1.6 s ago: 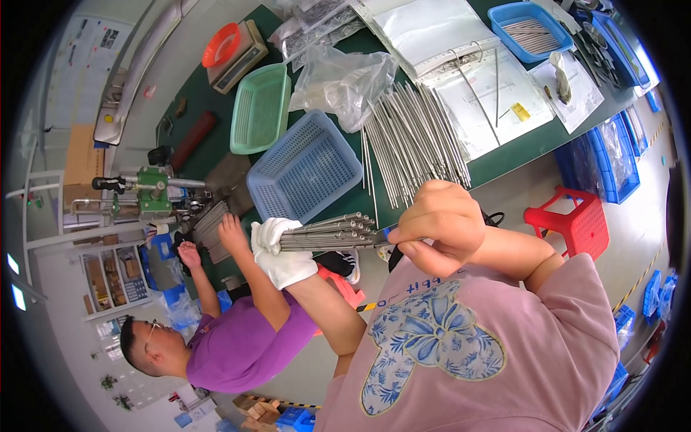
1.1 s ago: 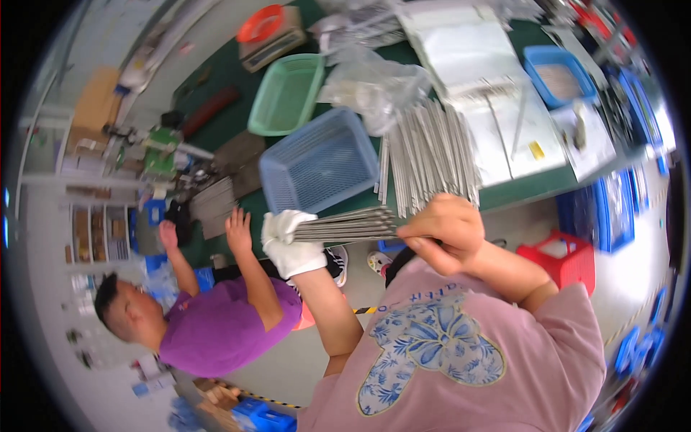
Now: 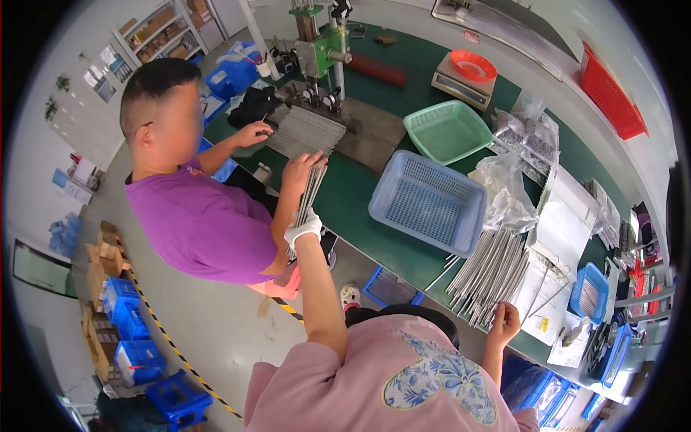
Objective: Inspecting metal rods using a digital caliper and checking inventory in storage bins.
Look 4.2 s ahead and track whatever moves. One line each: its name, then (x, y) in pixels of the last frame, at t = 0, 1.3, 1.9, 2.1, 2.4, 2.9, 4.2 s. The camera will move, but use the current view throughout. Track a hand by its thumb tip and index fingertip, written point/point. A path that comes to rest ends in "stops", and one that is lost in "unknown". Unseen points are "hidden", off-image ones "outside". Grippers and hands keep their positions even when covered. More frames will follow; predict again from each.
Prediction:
bundle of metal rods: (309, 195) (299, 120) stops
left hand: (289, 223)/(289, 215) (345, 196)/(345, 190) (428, 260)/(423, 240) (426, 264)/(424, 247) (457, 282)/(456, 277) (461, 310)/(460, 302) (385, 142)/(380, 142)
right hand: (502, 305)/(499, 305) (478, 339)/(476, 341) (524, 324)/(521, 326) (522, 325)/(519, 326) (503, 310)/(507, 298) (453, 297)/(444, 285) (446, 336)/(444, 337)

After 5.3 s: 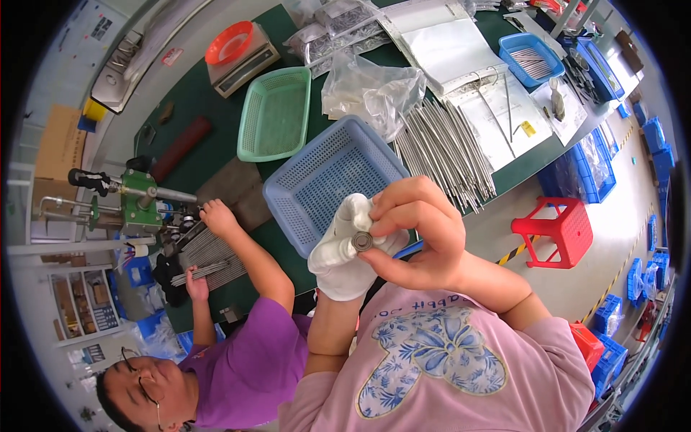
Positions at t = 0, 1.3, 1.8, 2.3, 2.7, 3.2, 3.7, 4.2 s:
small metal ring gauge: (362, 241) hidden hidden hidden hidden hidden hidden (599, 101)
digital caliper: hidden (572, 77) (572, 77) (572, 77) (572, 77) (560, 77) (576, 63) (631, 97)
left hand: (350, 247)/(360, 224) (403, 196)/(416, 197) (556, 209)/(561, 208) (558, 172)/(566, 179) (538, 128)/(548, 133) (545, 158)/(553, 158) (568, 124)/(571, 120) (597, 99)/(597, 93)
right hand: (369, 246)/(382, 225) (413, 240)/(426, 195) (549, 235)/(548, 228) (581, 218)/(579, 216) (584, 162)/(582, 164) (548, 77)/(550, 77) (564, 65)/(565, 65) (619, 119)/(618, 108)

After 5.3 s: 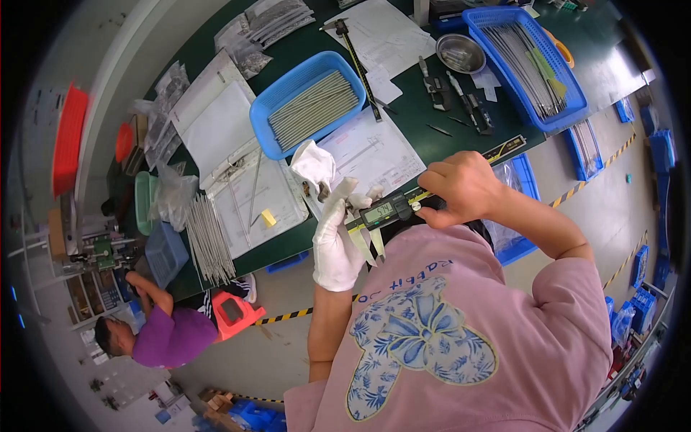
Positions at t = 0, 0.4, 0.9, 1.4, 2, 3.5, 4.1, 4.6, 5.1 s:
small metal ring gauge: (349, 206) (346, 206) (344, 209) (347, 210) (348, 208) hidden (228, 310) (195, 287) hidden
left hand: (335, 201)/(350, 184) (332, 200)/(345, 184) (331, 202)/(345, 184) (333, 203)/(347, 186) (333, 203)/(354, 195) (269, 319)/(274, 315) (227, 310)/(231, 307) (214, 300)/(222, 295) (285, 356)/(288, 355)
right hand: (427, 210)/(436, 187) (421, 216)/(437, 188) (419, 215)/(442, 189) (423, 215)/(439, 191) (423, 213)/(440, 190) (282, 195)/(275, 192) (229, 314)/(223, 310) (196, 291)/(192, 288) (162, 244)/(162, 240)

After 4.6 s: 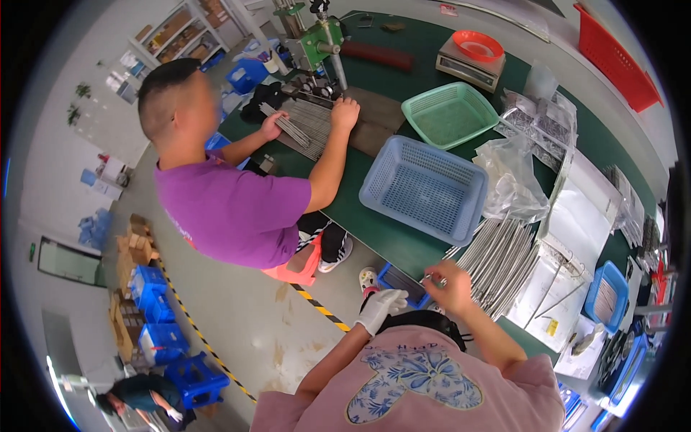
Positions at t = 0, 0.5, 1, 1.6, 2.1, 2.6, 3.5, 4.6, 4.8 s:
single metal rod: hidden hidden hidden hidden hidden (359, 246) (540, 375) (556, 387) (568, 389)
left hand: (394, 290)/(403, 294) (303, 354)/(304, 354) (296, 344)/(300, 345) (315, 367)/(316, 366) (294, 344)/(299, 343) (367, 329)/(374, 335) (527, 398)/(518, 403) (563, 380)/(556, 381) (574, 383)/(570, 383)
right hand: (428, 281)/(429, 272) (386, 147)/(388, 145) (338, 137)/(338, 135) (315, 165)/(318, 165) (299, 159)/(308, 158) (387, 292)/(395, 286) (519, 411)/(517, 410) (601, 343)/(607, 341) (600, 341)/(604, 339)

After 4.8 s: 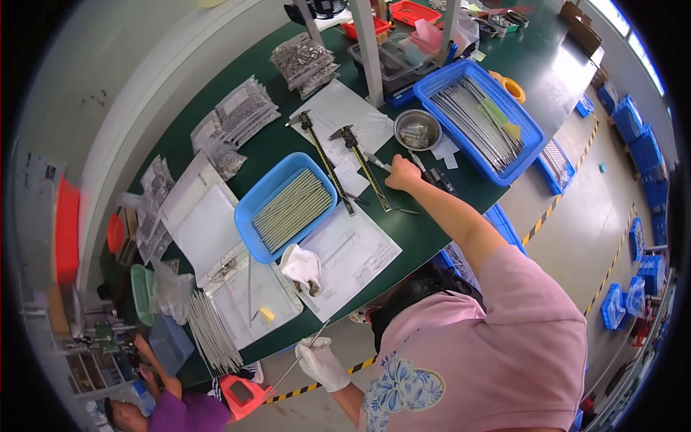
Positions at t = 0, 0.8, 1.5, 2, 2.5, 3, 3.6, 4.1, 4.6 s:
single metal rod: (299, 359) (305, 331) (322, 327) stops
digital micrometer: (390, 167) (425, 273) (431, 267) (430, 271) (427, 271) (426, 272) (429, 274) (433, 270) (439, 266)
left hand: (300, 347)/(308, 342) (314, 321)/(328, 322) (336, 316)/(352, 318) stops
right hand: (390, 181)/(397, 166) (420, 244)/(379, 266) (413, 214)/(391, 271) (406, 222)/(386, 279) (400, 223)/(381, 280) (403, 222)/(382, 278) (400, 227)/(381, 282) (398, 229)/(382, 281) (395, 233)/(379, 284)

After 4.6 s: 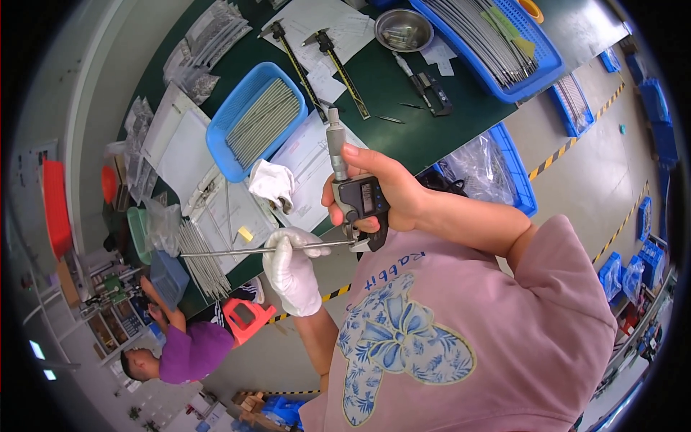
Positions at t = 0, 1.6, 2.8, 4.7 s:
single metal rod: (270, 249) (308, 278) (284, 362) (263, 382)
left hand: (279, 241)/(299, 242) (306, 268)/(318, 262) (273, 357)/(275, 348) (272, 381)/(275, 385)
right hand: (348, 142)/(331, 205) (379, 47)/(388, 57) (271, 335)/(277, 328) (246, 389)/(248, 385)

